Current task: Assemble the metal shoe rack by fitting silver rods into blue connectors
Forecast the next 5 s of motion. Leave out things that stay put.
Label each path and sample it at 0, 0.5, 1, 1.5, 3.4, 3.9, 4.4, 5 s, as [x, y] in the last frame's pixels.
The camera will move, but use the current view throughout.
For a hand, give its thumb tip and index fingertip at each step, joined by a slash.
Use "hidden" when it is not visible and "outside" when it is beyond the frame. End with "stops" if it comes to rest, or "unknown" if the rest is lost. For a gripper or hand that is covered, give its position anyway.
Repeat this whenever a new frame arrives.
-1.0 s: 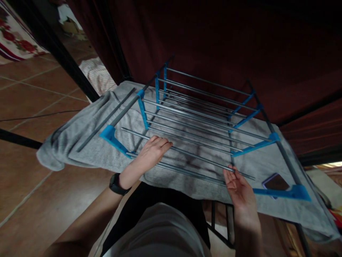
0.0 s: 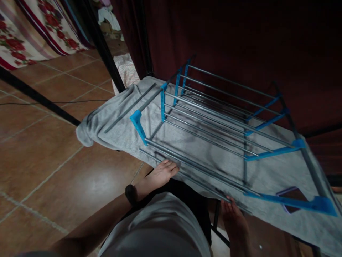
silver metal rod: [191, 179] [190, 177] [194, 179] [195, 179] [192, 175] [193, 176] [200, 183] [330, 229]
left hand: [173, 172]/[177, 172] [173, 170]/[176, 170] [169, 167]/[175, 165] [167, 167]/[175, 164] unknown

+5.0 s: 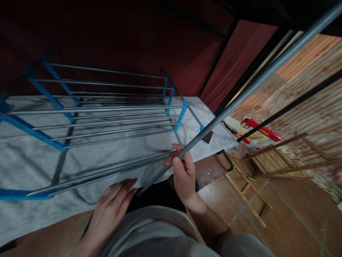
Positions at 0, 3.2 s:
silver metal rod: [190, 146] [128, 183]
left hand: [134, 196]/[137, 182] [38, 210]/[13, 215]
right hand: [173, 161]/[169, 150] [184, 164]/[183, 161]

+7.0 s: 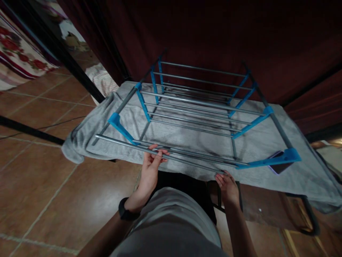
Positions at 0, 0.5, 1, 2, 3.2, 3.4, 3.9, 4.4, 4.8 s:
silver metal rod: [163, 156] [150, 149] [149, 136] [197, 159] [190, 164] stops
left hand: [161, 153]/[157, 147] [166, 155]/[162, 146] [175, 156]/[173, 144] [182, 164]/[190, 156] [171, 163]/[178, 161] stops
right hand: [224, 177]/[225, 172] [204, 178]/[205, 174] [193, 180]/[192, 177] [207, 170]/[204, 167] [225, 173]/[227, 171] [227, 174]/[228, 171] [233, 174]/[232, 173] stops

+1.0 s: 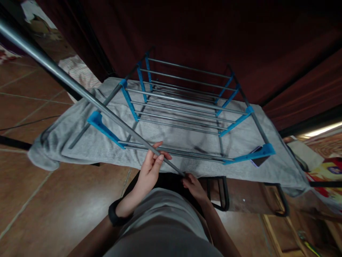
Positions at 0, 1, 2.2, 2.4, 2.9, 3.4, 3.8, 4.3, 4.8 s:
silver metal rod: [136, 136] [186, 158] [181, 164] stops
left hand: [164, 156]/[162, 144] [172, 163]/[180, 155] [161, 164]/[168, 161] [159, 163]/[166, 160] [159, 163]/[165, 160] [159, 164]/[166, 161] [159, 164]/[166, 161] [149, 163]/[156, 160] [140, 161]/[141, 157]
right hand: [183, 179]/[182, 177] [196, 168]/[194, 165] [214, 170]/[215, 168] [215, 170]/[216, 168] [221, 170]/[220, 169] stops

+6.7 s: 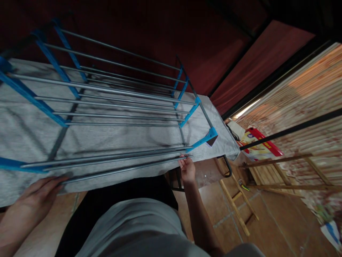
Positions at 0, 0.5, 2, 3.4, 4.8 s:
silver metal rod: [136, 166] [136, 168] [135, 169] [131, 169] [128, 170]

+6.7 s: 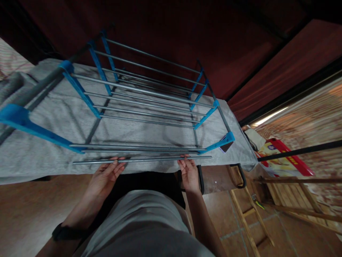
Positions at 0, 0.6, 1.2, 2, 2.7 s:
silver metal rod: [150, 160] [157, 160] [155, 162] [157, 161] [153, 160]
left hand: [119, 163]/[114, 164] [127, 166]/[128, 172] [123, 167]/[133, 159] [122, 166]/[135, 158] [118, 167]/[132, 157]
right hand: [187, 159]/[188, 157] [187, 161]/[189, 163] [185, 161]/[187, 161] [193, 161]/[193, 160] [198, 159]/[197, 158]

